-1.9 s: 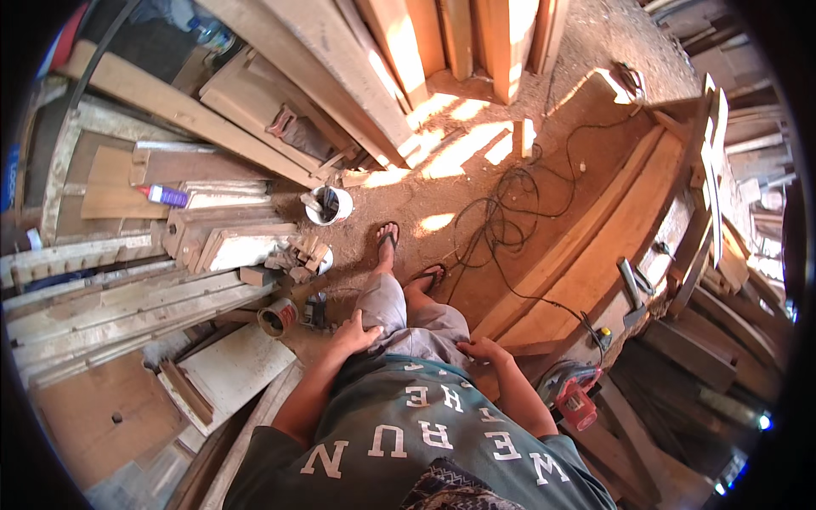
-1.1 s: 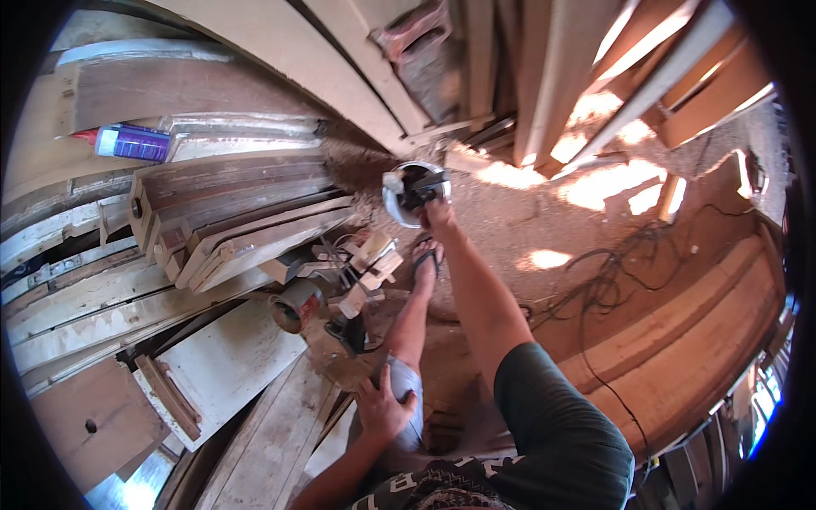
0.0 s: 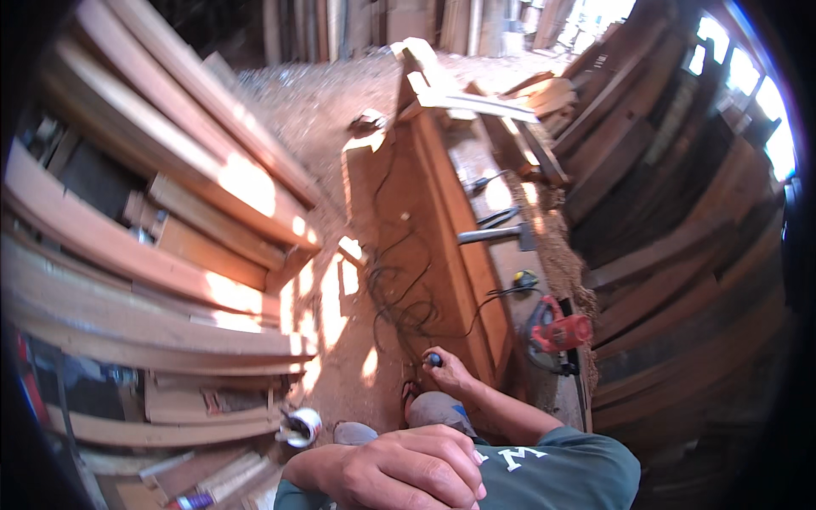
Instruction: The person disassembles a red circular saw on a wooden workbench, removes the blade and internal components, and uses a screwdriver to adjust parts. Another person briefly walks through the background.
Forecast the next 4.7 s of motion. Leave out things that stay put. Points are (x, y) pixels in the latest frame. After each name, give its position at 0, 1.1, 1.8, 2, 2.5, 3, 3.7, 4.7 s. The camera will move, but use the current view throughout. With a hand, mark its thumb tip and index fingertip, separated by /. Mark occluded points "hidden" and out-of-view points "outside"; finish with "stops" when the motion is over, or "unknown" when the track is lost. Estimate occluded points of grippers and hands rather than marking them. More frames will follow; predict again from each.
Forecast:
blue-handled screwdriver: (433, 360) (607, 376) (596, 358) (591, 354) (584, 355) (578, 336) (563, 340) (585, 343)
left hand: outside (497, 380)/(499, 369) (508, 353)/(501, 348) (503, 353)/(499, 350) (526, 345)/(519, 338) (527, 350)/(522, 343) stops
right hand: (424, 365)/(425, 358) (604, 376)/(616, 374) (590, 362)/(601, 350) (586, 360)/(597, 348) (579, 357)/(589, 357) (574, 354)/(576, 346) (552, 360)/(553, 352) (581, 345)/(589, 340)

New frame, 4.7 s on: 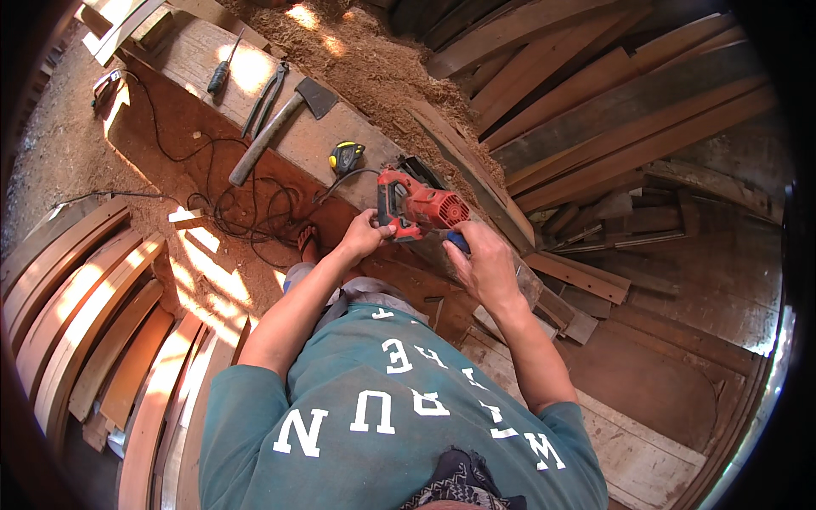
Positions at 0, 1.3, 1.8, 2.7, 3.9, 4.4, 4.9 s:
blue-handled screwdriver: (454, 240) (464, 245) (440, 248) (442, 247) (458, 235) hidden hidden
red circular saw: (423, 207) (424, 206) (424, 206) (423, 207) (427, 210) (406, 195) (409, 192)
left hand: (394, 228)/(388, 215) (395, 227)/(388, 216) (395, 229)/(388, 218) (395, 229)/(389, 219) (409, 222)/(395, 177) (443, 232)/(459, 211) (439, 236)/(459, 215)
right hand: (450, 245)/(458, 231) (456, 247)/(469, 239) (450, 275)/(440, 259) (454, 276)/(441, 260) (461, 244)/(466, 235) (453, 233)/(468, 218) (451, 234)/(458, 211)

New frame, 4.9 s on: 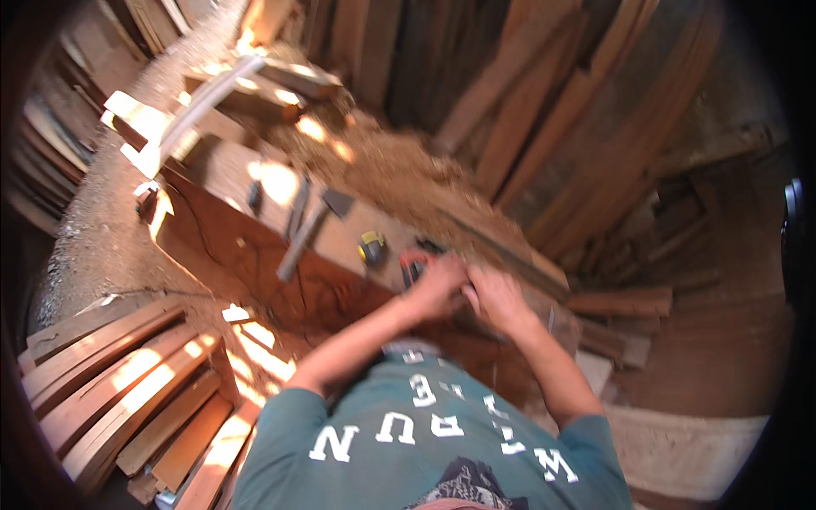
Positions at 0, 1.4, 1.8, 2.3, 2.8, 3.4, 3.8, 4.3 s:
left hand: (461, 298)/(473, 276) (464, 295)/(467, 277) (465, 289)/(473, 273) (460, 301)/(466, 287) (465, 295)/(476, 278) (460, 292)/(463, 272) (437, 303)/(434, 290) (432, 294)/(423, 284)
right hand: (466, 293)/(467, 273) (476, 289)/(478, 277) (478, 297)/(475, 284) (474, 297)/(469, 285) (474, 296)/(472, 282) (477, 295)/(475, 285) (466, 299)/(464, 288) (456, 302)/(445, 292)

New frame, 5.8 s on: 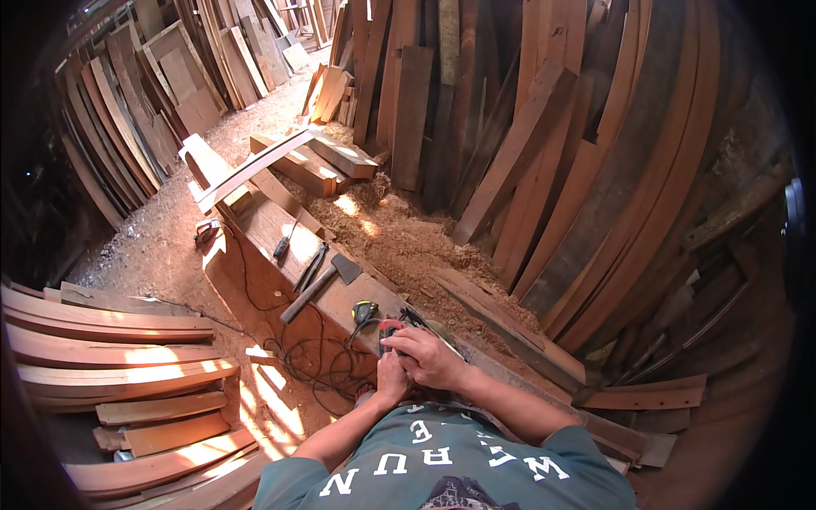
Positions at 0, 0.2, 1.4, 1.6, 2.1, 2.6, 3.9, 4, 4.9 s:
blue-handled screwdriver: hidden (402, 357) (400, 354) (399, 349) (398, 358) (403, 352) hidden hidden (492, 301)
red circular saw: (396, 331) (396, 327) (397, 326) (396, 326) (393, 328) (399, 327) (400, 327) (399, 326) (416, 342)
left hand: (419, 365)/(411, 352) (419, 363)/(411, 349) (420, 359)/(411, 351) (417, 359)/(409, 353) (416, 358)/(406, 345) (416, 362)/(404, 346) (417, 360)/(410, 348) (418, 360)/(412, 351) (343, 322)/(344, 321)
right hand: (398, 362)/(388, 344) (398, 362)/(388, 343) (394, 357)/(381, 341) (395, 358)/(384, 340) (396, 361)/(385, 342) (391, 362)/(383, 343) (394, 362)/(384, 341) (392, 359)/(383, 338) (507, 296)/(519, 271)

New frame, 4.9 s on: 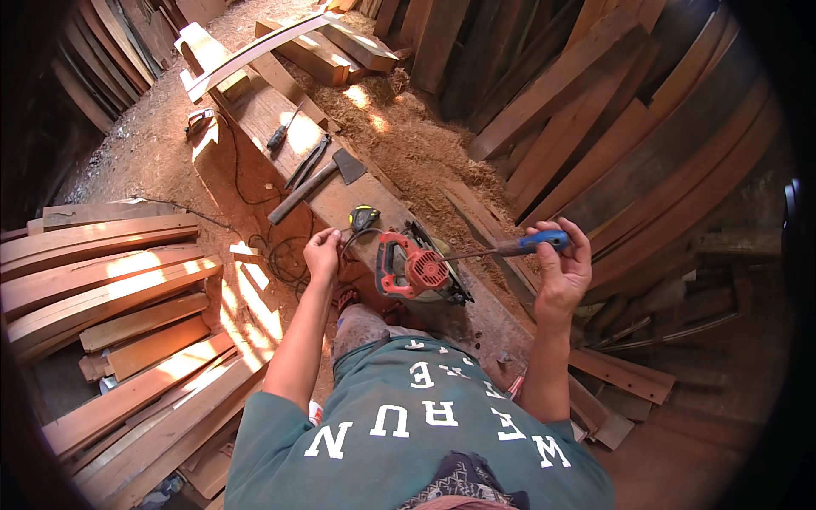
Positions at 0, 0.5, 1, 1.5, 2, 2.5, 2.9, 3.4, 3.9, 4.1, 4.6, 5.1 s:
blue-handled screwdriver: (523, 246) (540, 277) (455, 236) (455, 241) (438, 255) hidden hidden hidden (449, 263) (448, 272) (446, 272) (436, 283)
red circular saw: (417, 268) (417, 268) (417, 268) (417, 268) (414, 267) (415, 272) (415, 272) (421, 269) (432, 285) (430, 298) (427, 279) (415, 276)
left hand: (336, 231)/(337, 229) (340, 217)/(338, 216) (338, 220)/(335, 214) (326, 230)/(324, 224) (390, 237)/(398, 228) (415, 270)/(426, 253) (419, 252)/(428, 248) (421, 244)/(428, 241) (407, 268)/(426, 260) (408, 274)/(428, 272) (408, 275)/(423, 259) (432, 280)/(447, 266)
right hand: (541, 245)/(560, 220) (565, 278)/(582, 260) (449, 247)/(460, 222) (448, 251)/(459, 229) (433, 255)/(447, 253) (424, 257)/(429, 247) (422, 234)/(438, 228) (433, 245)/(434, 236) (440, 262)/(448, 269) (443, 268)/(452, 270) (441, 274)/(452, 266) (445, 268)/(459, 277)

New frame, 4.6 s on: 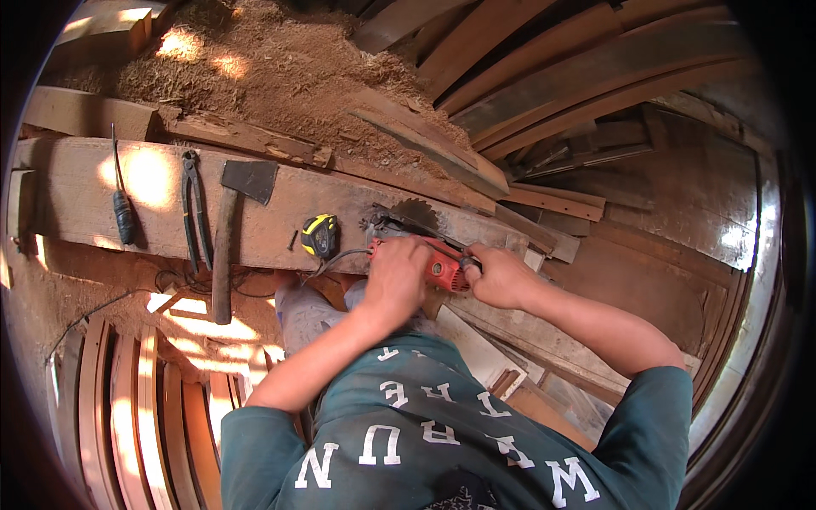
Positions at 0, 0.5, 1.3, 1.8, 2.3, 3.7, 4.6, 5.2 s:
blue-handled screwdriver: (469, 264) (482, 294) (497, 273) (505, 271) (493, 278) (497, 282) (501, 285) (494, 274)
red circular saw: (430, 259) (406, 254) stops
left hand: (422, 276)/(427, 250) (452, 271)/(460, 251) (472, 277)/(483, 253) (480, 273)/(490, 245) (483, 279)/(493, 254) stops
right hand: (471, 273)/(466, 250) (485, 277)/(497, 276) (497, 281)/(498, 263) (508, 282)/(507, 264) (491, 289)/(491, 270) (503, 294)/(498, 277) (502, 288)/(498, 270) (505, 292)/(502, 279)

